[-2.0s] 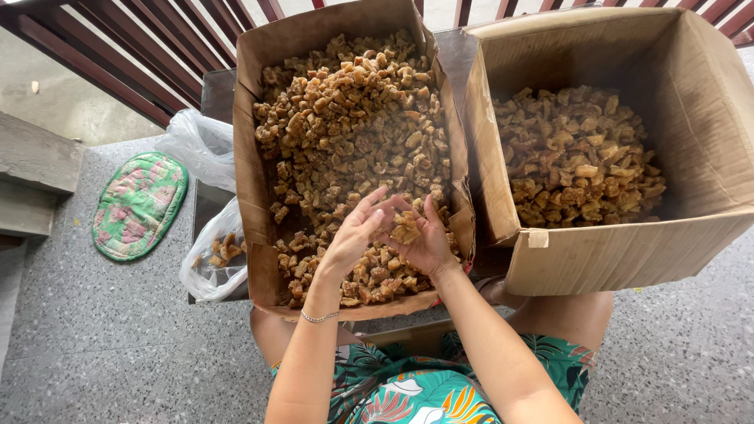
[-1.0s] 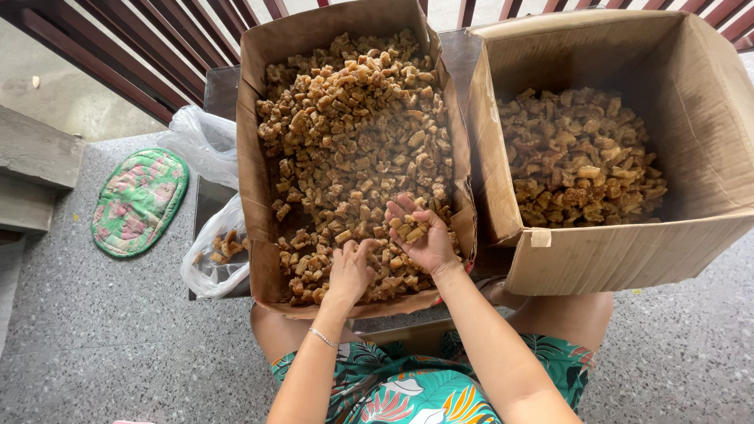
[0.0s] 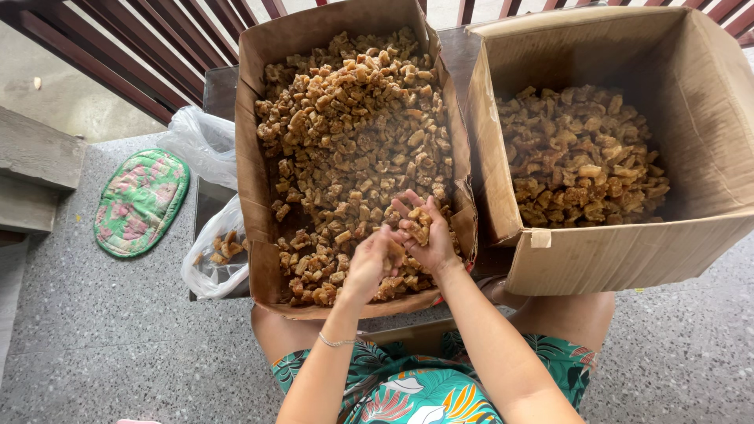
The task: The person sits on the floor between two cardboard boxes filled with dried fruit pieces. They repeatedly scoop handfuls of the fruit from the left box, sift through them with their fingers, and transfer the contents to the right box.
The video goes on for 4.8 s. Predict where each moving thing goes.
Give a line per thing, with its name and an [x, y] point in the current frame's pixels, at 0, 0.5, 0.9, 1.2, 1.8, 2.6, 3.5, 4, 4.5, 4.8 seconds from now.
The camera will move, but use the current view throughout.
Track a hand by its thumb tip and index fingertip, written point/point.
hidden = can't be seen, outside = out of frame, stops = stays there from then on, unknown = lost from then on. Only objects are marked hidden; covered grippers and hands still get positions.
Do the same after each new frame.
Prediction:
handful of dried fruit pieces: [416, 226] [413, 230] [411, 227] [411, 223] [421, 221] [409, 222] [447, 197] hidden hidden hidden
left hand: [387, 224]/[406, 238] [368, 211]/[388, 206] [397, 200]/[406, 186] [375, 200]/[389, 190] [387, 267]/[386, 243] [384, 196]/[388, 182] [331, 260]/[314, 239] [363, 281]/[326, 236] [368, 234]/[376, 220] [386, 224]/[399, 208]
right hand: [434, 197]/[409, 192] [423, 208]/[404, 195] [425, 196]/[399, 200] [431, 198]/[410, 197] [438, 194]/[419, 191] [433, 194]/[406, 191] [465, 169]/[449, 175] [607, 117]/[651, 92] [408, 199]/[400, 194] [419, 199]/[395, 202]

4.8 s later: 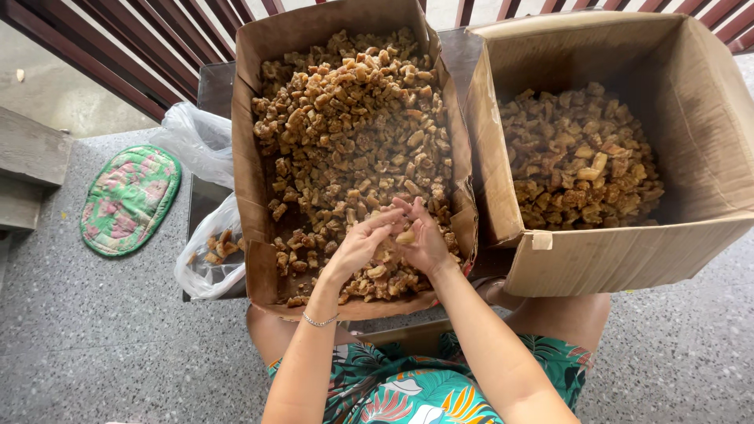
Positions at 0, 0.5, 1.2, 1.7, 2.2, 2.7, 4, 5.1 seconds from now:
handful of dried fruit pieces: [404, 236] [402, 228] [401, 227] [409, 229] [404, 234] [407, 230] [416, 221] [409, 227]
left hand: [388, 225]/[401, 210] [375, 228]/[366, 207] [360, 217]/[371, 218] [377, 213]/[388, 207] [377, 219]/[386, 215] [393, 232]/[395, 219] [386, 276]/[394, 249] [402, 295]/[385, 237]
right hand: [421, 201]/[396, 203] [406, 217]/[391, 202] [401, 215]/[391, 210] [430, 199]/[399, 200] [411, 204]/[389, 208] [416, 204]/[396, 209] [436, 200]/[421, 201] [422, 203]/[404, 202]

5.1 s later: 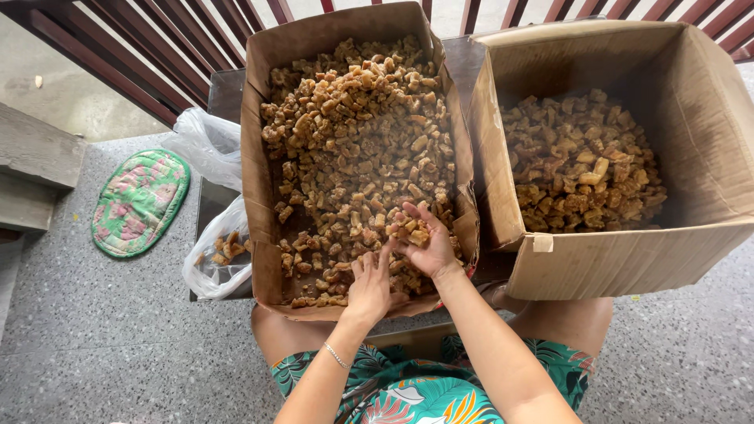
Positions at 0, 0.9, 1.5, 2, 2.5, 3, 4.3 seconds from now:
left hand: [404, 297]/[388, 240] [381, 213]/[390, 201] [370, 243]/[368, 226] [361, 256]/[362, 252] [392, 217]/[403, 216] [354, 189]/[376, 191] [353, 232]/[355, 222]
right hand: [424, 207]/[407, 206] [414, 211]/[395, 217] [428, 203]/[417, 206] [424, 213]/[406, 196] [428, 208]/[402, 200] [426, 205]/[402, 204] [428, 203]/[407, 206]

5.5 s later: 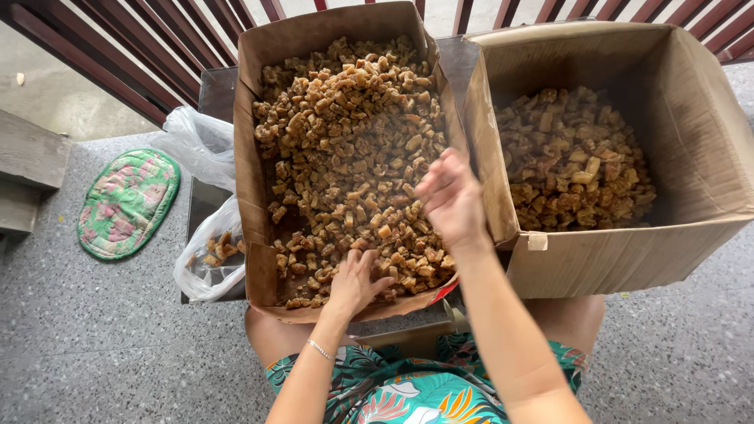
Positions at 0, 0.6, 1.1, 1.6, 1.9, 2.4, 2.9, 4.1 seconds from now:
left hand: [392, 281]/[373, 255] [398, 228]/[397, 223] [376, 213]/[380, 205] [376, 222]/[379, 217] [373, 246]/[366, 241] [384, 285]/[375, 259] [390, 231]/[391, 223] [372, 210]/[387, 203]
right hand: [446, 157]/[444, 157] [424, 204]/[399, 202] [430, 198]/[397, 195] [433, 199]/[399, 193] [436, 199]/[412, 190] [432, 199]/[414, 195] [426, 198]/[391, 199] [417, 202]/[386, 203]

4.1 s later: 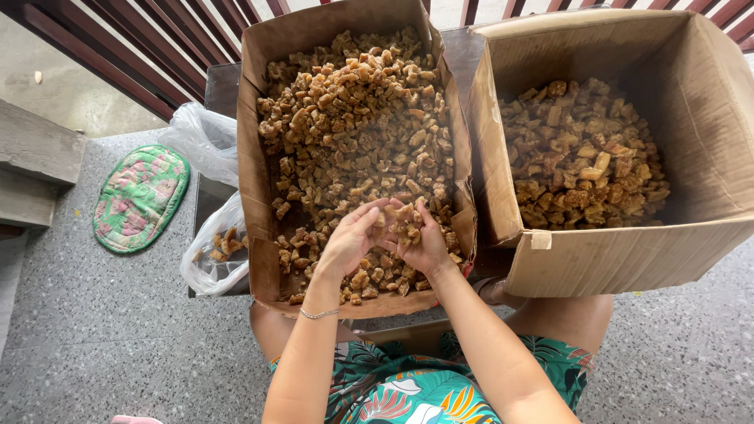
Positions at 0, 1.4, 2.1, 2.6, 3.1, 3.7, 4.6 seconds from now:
handful of dried fruit pieces: [405, 225] [409, 223] [405, 224] [426, 207] [568, 106] hidden hidden
left hand: [376, 207]/[392, 201] [393, 222]/[392, 206] [374, 225]/[377, 201] [350, 244]/[344, 230] [372, 288]/[347, 254] [378, 249]/[372, 239] [384, 215]/[395, 197]
right hand: [422, 200]/[391, 201] [426, 202]/[399, 196] [426, 200]/[401, 195] [456, 181]/[424, 178] [651, 51]/[617, 66] [417, 193]/[411, 193] [419, 203]/[391, 202]

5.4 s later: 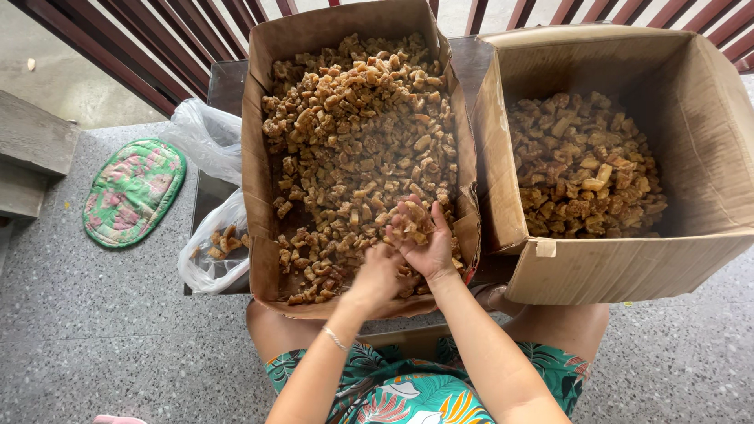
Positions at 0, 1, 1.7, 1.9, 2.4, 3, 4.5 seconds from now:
handful of dried fruit pieces: [413, 224] [396, 235] [393, 238] [391, 237] [388, 235] [390, 242] [413, 231]
left hand: [412, 283]/[403, 255] [395, 236]/[395, 208] [383, 219]/[383, 218] [377, 217]/[380, 219] [371, 217]/[387, 218] [383, 216]/[382, 210] [399, 207]/[408, 199]
right hand: [438, 203]/[416, 197] [416, 206]/[390, 208] [400, 218]/[387, 218] [396, 220]/[392, 221] [391, 223]/[386, 221] [392, 222]/[380, 219] [423, 208]/[403, 205]

